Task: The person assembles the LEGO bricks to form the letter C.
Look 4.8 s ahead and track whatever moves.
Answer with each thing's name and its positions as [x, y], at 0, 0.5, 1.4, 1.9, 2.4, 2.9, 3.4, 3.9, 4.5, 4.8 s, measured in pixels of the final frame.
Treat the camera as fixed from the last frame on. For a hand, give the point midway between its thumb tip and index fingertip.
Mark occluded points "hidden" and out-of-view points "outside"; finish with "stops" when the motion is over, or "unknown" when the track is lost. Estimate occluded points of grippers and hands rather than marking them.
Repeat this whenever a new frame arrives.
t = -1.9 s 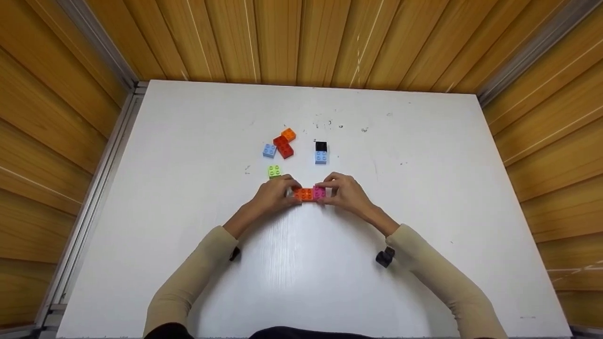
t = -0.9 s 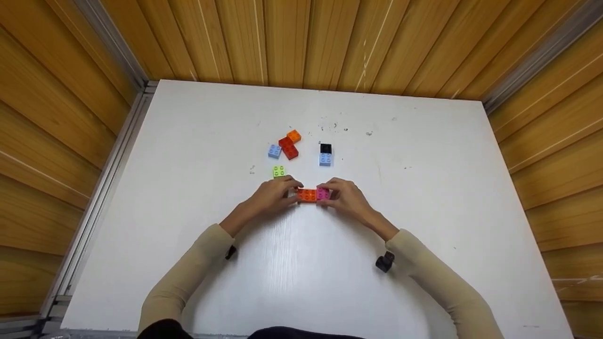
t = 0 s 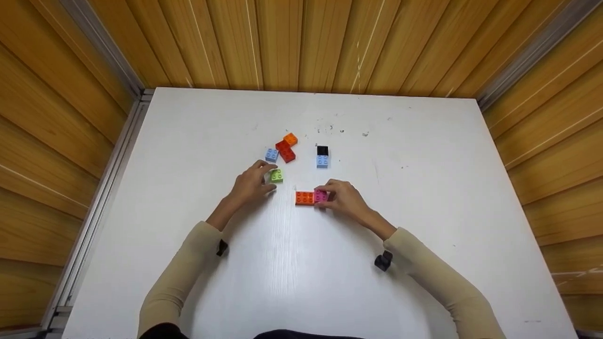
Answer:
lime green square brick: [276, 175] [281, 180] [280, 183] [286, 184] [289, 190] [291, 191] [293, 193] stops
left hand: [282, 180] [288, 185] [288, 187] [293, 189] [297, 196] [298, 196] [301, 198] stops

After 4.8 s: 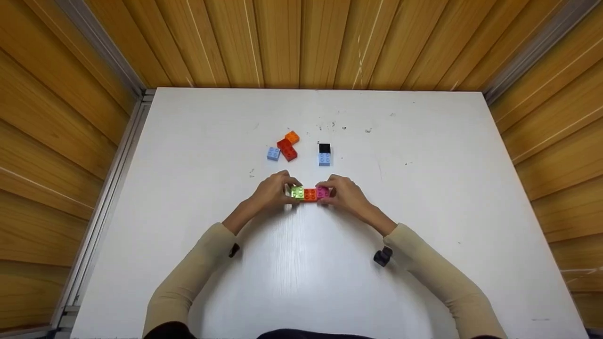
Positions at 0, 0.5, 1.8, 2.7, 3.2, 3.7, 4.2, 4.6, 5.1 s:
light blue square brick: [273, 153] [273, 153] [273, 155] [276, 169] [283, 172] [294, 180] [296, 187] stops
left hand: [304, 198] [305, 198] [282, 159] [282, 174] [290, 177] [298, 185] [302, 192] stops

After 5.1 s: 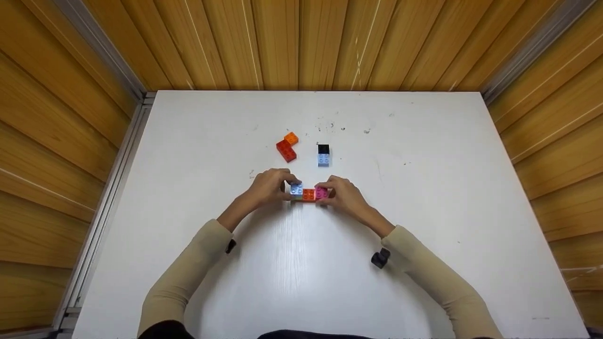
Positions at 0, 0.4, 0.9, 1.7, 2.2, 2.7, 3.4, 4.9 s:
small orange square brick: [291, 138] [291, 138] [291, 138] [291, 138] [291, 138] [291, 139] [295, 138] [300, 172]
left hand: [303, 194] [303, 195] [304, 195] [296, 158] [292, 141] [298, 141] [302, 140] [306, 176]

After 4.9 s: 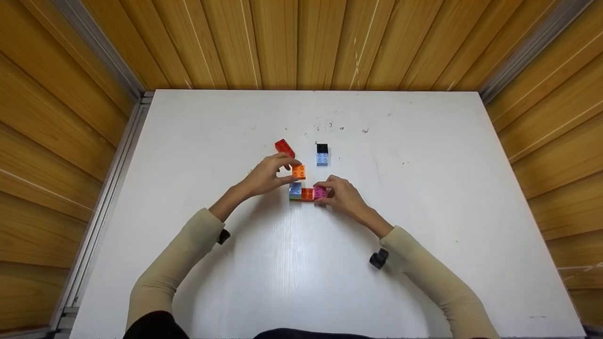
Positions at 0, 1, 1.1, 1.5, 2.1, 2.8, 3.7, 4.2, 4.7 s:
small orange square brick: [299, 171] [295, 185] stops
left hand: [305, 176] [301, 188] [301, 189] [300, 189] [299, 190] [299, 190] [321, 164] stops

